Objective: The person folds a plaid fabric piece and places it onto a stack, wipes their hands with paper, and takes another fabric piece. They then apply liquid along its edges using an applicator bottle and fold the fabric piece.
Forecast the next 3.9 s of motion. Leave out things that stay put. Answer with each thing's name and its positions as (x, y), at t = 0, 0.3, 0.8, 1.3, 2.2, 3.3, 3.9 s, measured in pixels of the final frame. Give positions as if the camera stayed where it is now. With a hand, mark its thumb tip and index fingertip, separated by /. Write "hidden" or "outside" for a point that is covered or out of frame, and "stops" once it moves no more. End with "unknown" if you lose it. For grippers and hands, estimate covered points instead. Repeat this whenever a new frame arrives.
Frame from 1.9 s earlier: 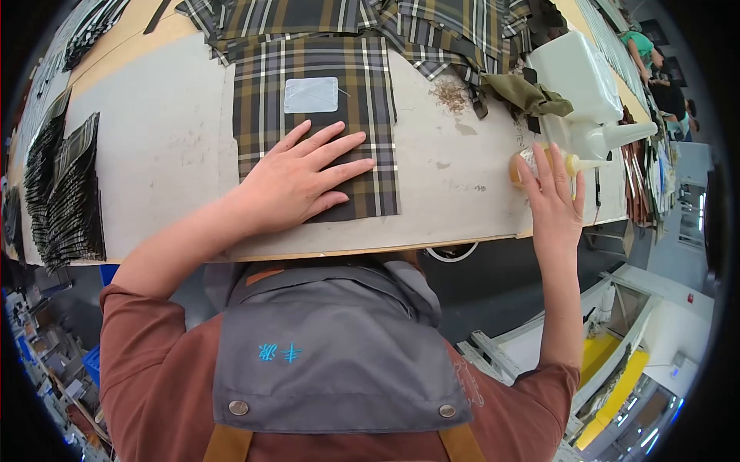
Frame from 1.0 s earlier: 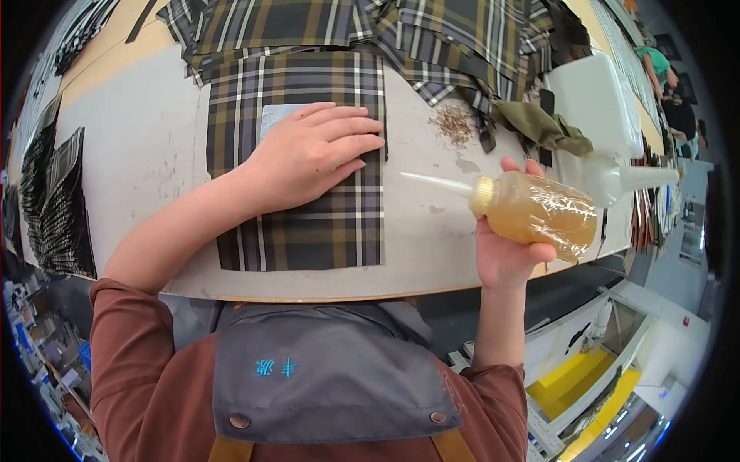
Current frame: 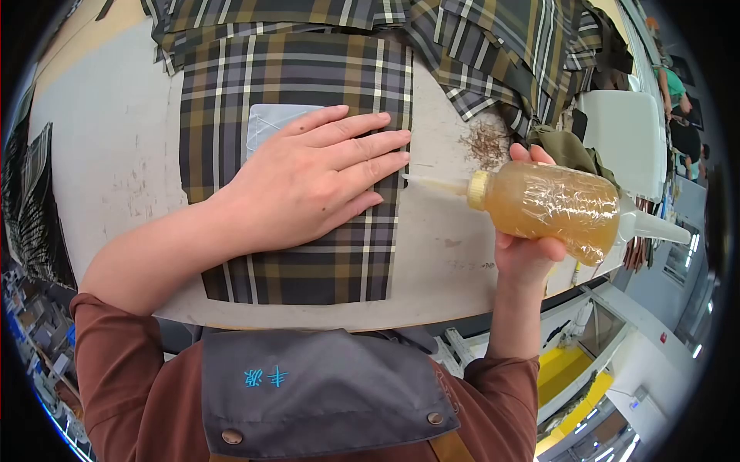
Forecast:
applicator bottle of amber liquid: (543, 206) (544, 207) (543, 206) (542, 204) (538, 210) (517, 263) (532, 289)
right hand: (565, 256)/(525, 146) (560, 261)/(523, 150) (558, 259)/(524, 148) (559, 256)/(521, 148) (558, 272)/(514, 156) (536, 316)/(497, 206) (566, 332)/(512, 232)

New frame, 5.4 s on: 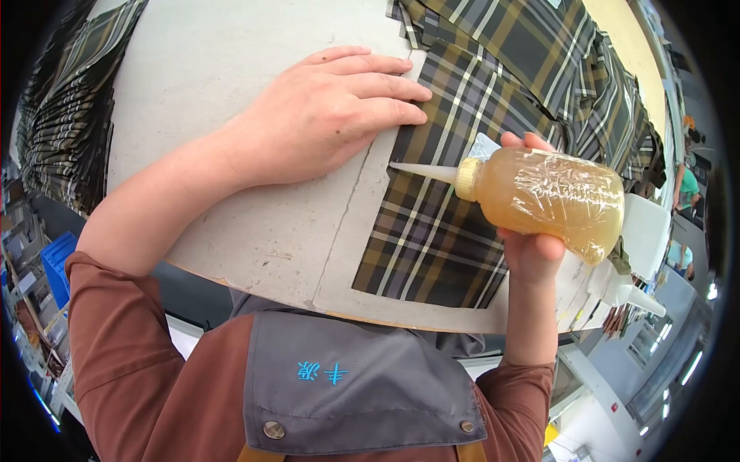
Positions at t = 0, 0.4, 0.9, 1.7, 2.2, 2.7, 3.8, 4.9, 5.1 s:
applicator bottle of amber liquid: (541, 196) (539, 206) (532, 224) (484, 292) (540, 346) (518, 369) (500, 367) (438, 397) (443, 395)
right hand: (556, 254)/(523, 129) (553, 263)/(525, 136) (544, 288)/(515, 155) (499, 345)/(467, 237) (546, 381)/(547, 309) (504, 398)/(536, 338) (484, 405)/(512, 324) (402, 396)/(449, 368) (396, 407)/(462, 369)

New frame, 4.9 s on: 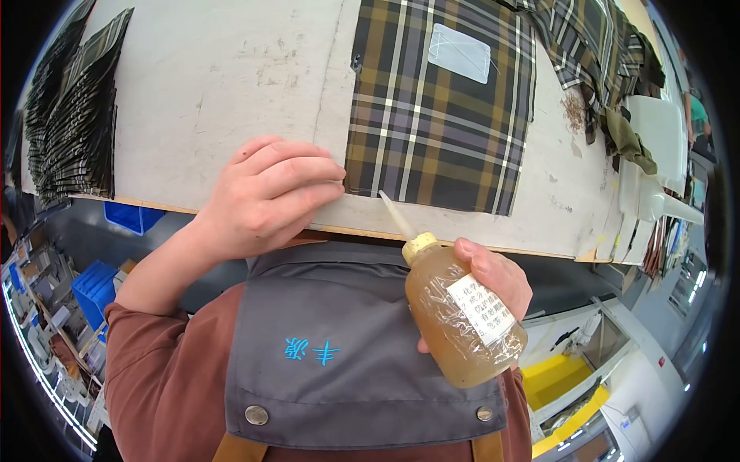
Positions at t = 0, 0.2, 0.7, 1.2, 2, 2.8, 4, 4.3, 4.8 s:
applicator bottle of amber liquid: (461, 311) (470, 312) (508, 316) (556, 294) (534, 283) (490, 288) (542, 211) (531, 104) (499, 79)
left hand: (304, 198)/(336, 188) (304, 198)/(336, 189) (307, 197)/(337, 187) (331, 181)/(370, 175) (449, 170)/(471, 179) (295, 191)/(326, 183) (277, 178)/(308, 167) (285, 178)/(317, 166) (294, 182)/(321, 172)
right hand: (418, 320)/(464, 262) (417, 343)/(483, 265) (459, 334)/(522, 270) (550, 333)/(564, 253) (524, 322)/(541, 234) (431, 339)/(505, 231) (582, 265)/(527, 147) (562, 137)/(512, 63) (517, 93)/(491, 44)

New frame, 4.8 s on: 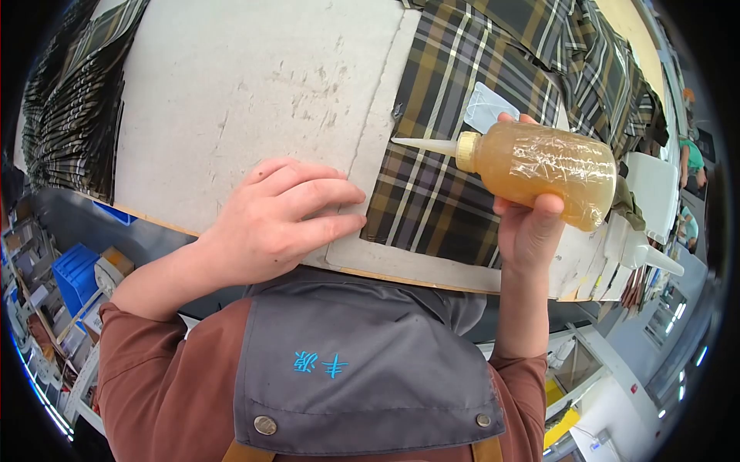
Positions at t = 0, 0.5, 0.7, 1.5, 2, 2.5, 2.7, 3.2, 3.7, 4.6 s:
applicator bottle of amber liquid: (538, 169) (522, 193) (512, 210) (598, 252) stops
plaid fabric piece with pale patch: (468, 133) (468, 133) (468, 133) (468, 133) (468, 133) (467, 146) (477, 156) (478, 189) (467, 205) (462, 197)
left hand: (322, 226)/(353, 222) (313, 220)/(349, 214) (309, 218)/(347, 210) (447, 239)/(487, 230) (473, 235)/(488, 231) (492, 231)/(506, 227) (461, 317)/(504, 196) (386, 220)/(405, 230) (409, 223)/(412, 193) (404, 177)/(423, 159)
right hand: (558, 205)/(528, 116) (536, 235)/(503, 141) (525, 260)/(488, 154) (602, 264)/(595, 235) (600, 291)/(591, 276) (519, 251)/(549, 232) (536, 247)/(557, 237) (540, 284)/(550, 276) (531, 261)/(552, 255) (525, 233)/(546, 223)

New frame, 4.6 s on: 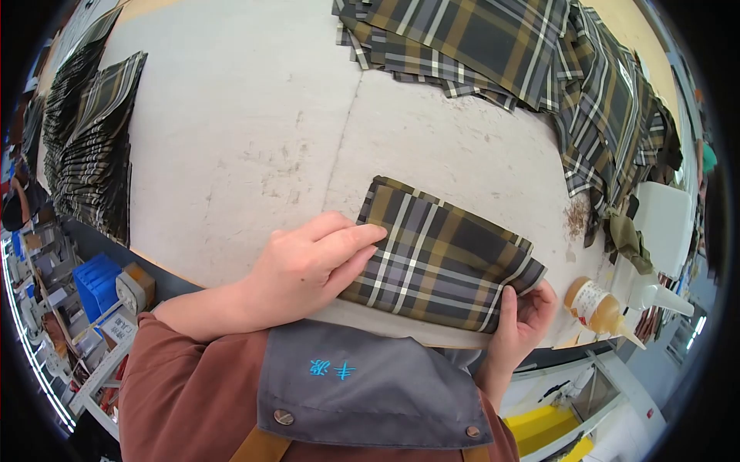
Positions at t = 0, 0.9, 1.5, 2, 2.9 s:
plaid fabric piece with pale patch: (439, 256) (425, 262) (428, 261) (434, 259) (428, 261)
right hand: (505, 291)/(530, 281) (508, 284)/(515, 269) stops

